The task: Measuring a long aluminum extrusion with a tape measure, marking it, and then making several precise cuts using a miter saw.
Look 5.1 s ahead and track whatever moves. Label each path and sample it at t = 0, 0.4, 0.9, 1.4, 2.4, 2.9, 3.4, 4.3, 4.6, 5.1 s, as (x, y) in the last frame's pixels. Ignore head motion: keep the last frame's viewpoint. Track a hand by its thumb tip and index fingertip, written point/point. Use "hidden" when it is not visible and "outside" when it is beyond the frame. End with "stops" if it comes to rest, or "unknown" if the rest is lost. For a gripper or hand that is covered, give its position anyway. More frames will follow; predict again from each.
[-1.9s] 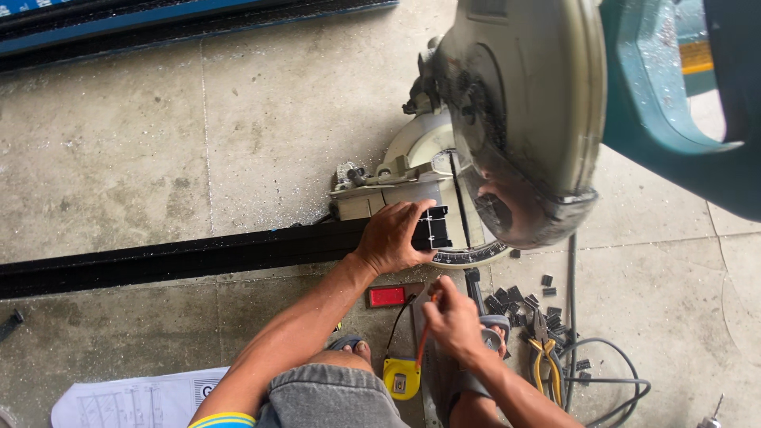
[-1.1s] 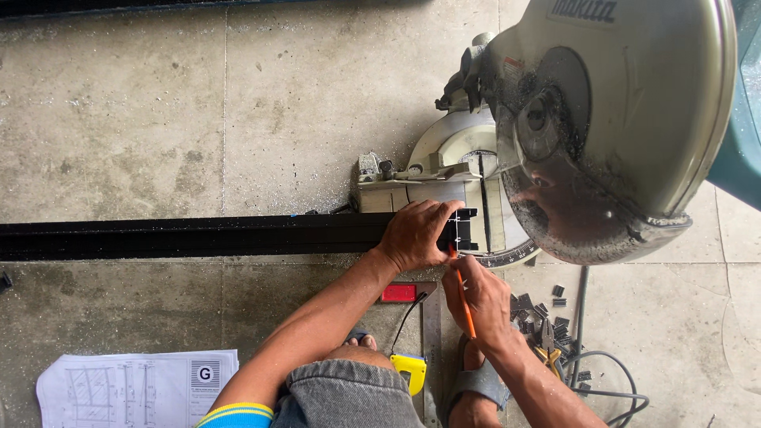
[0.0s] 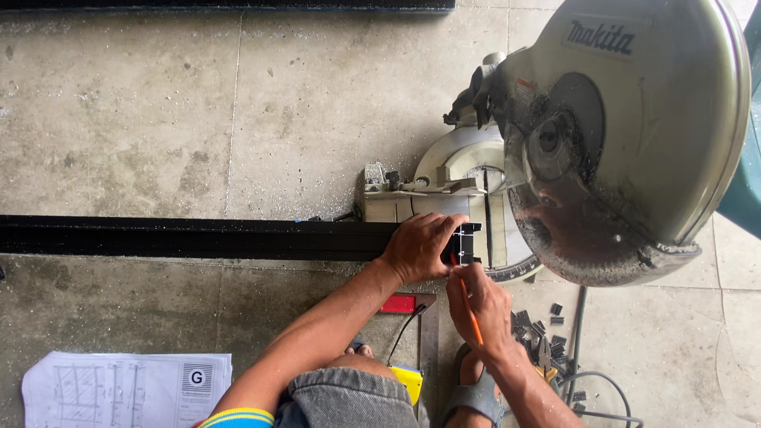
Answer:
long black aluminum extrusion: (232, 239) (232, 239) (232, 239) (211, 236) (222, 224) (219, 224) (218, 225) stops
orange pencil: (468, 304) (473, 341) (427, 378) (427, 378) hidden hidden hidden hidden hidden hidden
short black aluminum profile piece: (457, 244) (456, 243) (412, 333) hidden hidden hidden hidden hidden hidden hidden
Makita miter saw with teal handle: (616, 149) (616, 149) (616, 149) (608, 135) (575, 187) (567, 196) (561, 196) stops
left hand: (453, 269)/(467, 222) (460, 269)/(467, 225) (410, 363)/(423, 310) (357, 271)/(343, 218) (385, 255)/(353, 205) (384, 257)/(360, 203) (386, 257)/(359, 204) (383, 257)/(359, 203) (377, 257)/(358, 200) (363, 258)/(344, 201)
right hand: (457, 282)/(456, 286) (460, 324)/(459, 324) (538, 355)/(532, 348) outside (686, 334)/outside (655, 338)/outside (645, 339)/(756, 302) (641, 338)/(751, 301) (644, 339)/(747, 297) (643, 339)/(743, 296)

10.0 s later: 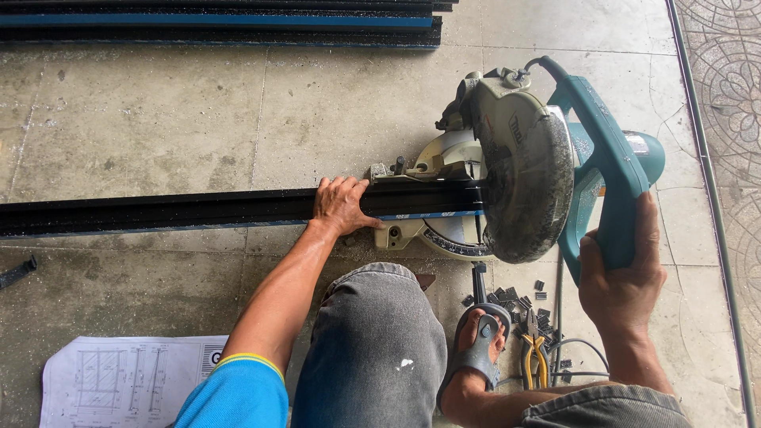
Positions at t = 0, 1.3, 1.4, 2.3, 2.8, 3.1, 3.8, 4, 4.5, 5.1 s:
left hand: (385, 236)/(367, 190) (393, 236)/(371, 191) (394, 236)/(371, 190) (384, 237)/(361, 193) (375, 237)/(352, 189) stops

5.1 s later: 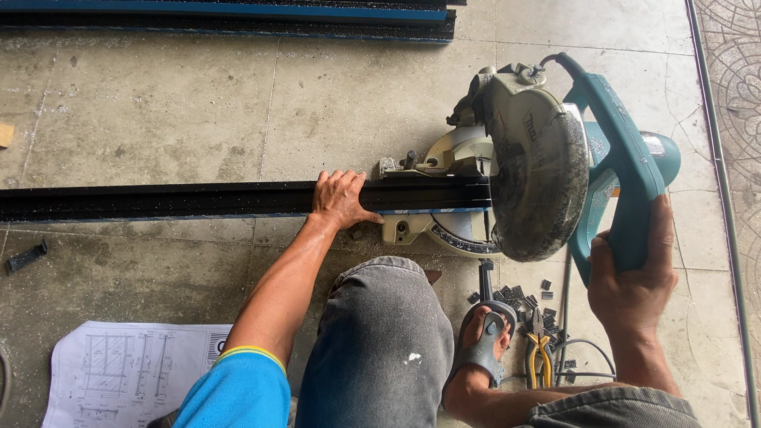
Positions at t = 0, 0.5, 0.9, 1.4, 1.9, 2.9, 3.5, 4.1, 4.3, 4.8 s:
left hand: (385, 231)/(362, 187) (386, 231)/(363, 186) (387, 231)/(364, 186) (389, 231)/(366, 184) (392, 232)/(369, 186) (397, 232)/(377, 186) (402, 232)/(380, 182) (404, 232)/(382, 183) (404, 231)/(382, 183) (386, 232)/(363, 188)

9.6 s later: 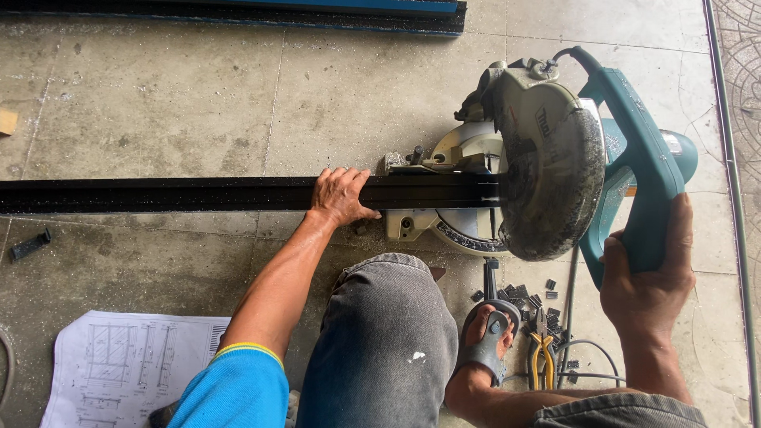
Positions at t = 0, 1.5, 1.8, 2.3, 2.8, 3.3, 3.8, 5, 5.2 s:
long black aluminum extrusion: (250, 194) (252, 194) (250, 193) (250, 193) (251, 191) (265, 188) stops
Makita miter saw with teal handle: (558, 160) (557, 162) (559, 161) (558, 161) (559, 160) (570, 161) (578, 157) (564, 163) (563, 163)
right hand: (616, 248)/(687, 204) (617, 250)/(687, 203) (616, 249)/(686, 203) (617, 248)/(686, 203) (617, 249)/(688, 201) (638, 239)/(710, 183) (649, 228)/(716, 168) (622, 243)/(690, 198) (621, 243)/(690, 198)

